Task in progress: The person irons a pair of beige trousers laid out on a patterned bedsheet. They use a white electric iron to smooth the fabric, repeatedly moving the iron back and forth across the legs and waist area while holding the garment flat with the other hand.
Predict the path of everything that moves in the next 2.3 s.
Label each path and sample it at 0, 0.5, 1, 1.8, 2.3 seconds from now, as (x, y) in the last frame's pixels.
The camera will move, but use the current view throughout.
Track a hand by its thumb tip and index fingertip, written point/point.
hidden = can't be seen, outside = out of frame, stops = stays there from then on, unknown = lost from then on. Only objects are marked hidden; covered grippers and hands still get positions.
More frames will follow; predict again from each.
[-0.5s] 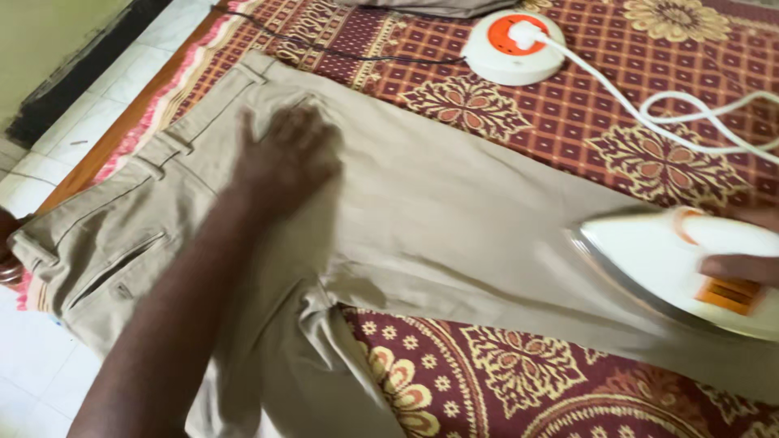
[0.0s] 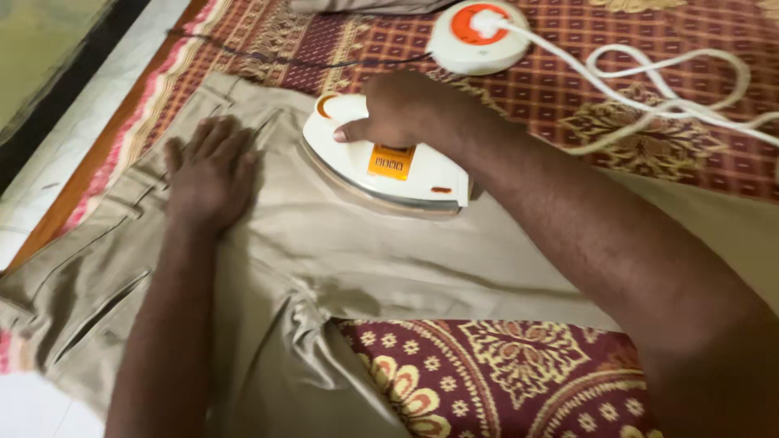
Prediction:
white electric iron: (383, 158) outside outside outside outside
left hand: (251, 158)/(246, 132) (249, 157)/(240, 133) (515, 220)/(533, 161) (620, 260)/(638, 189) outside
right hand: (341, 142)/(384, 117) outside outside outside outside

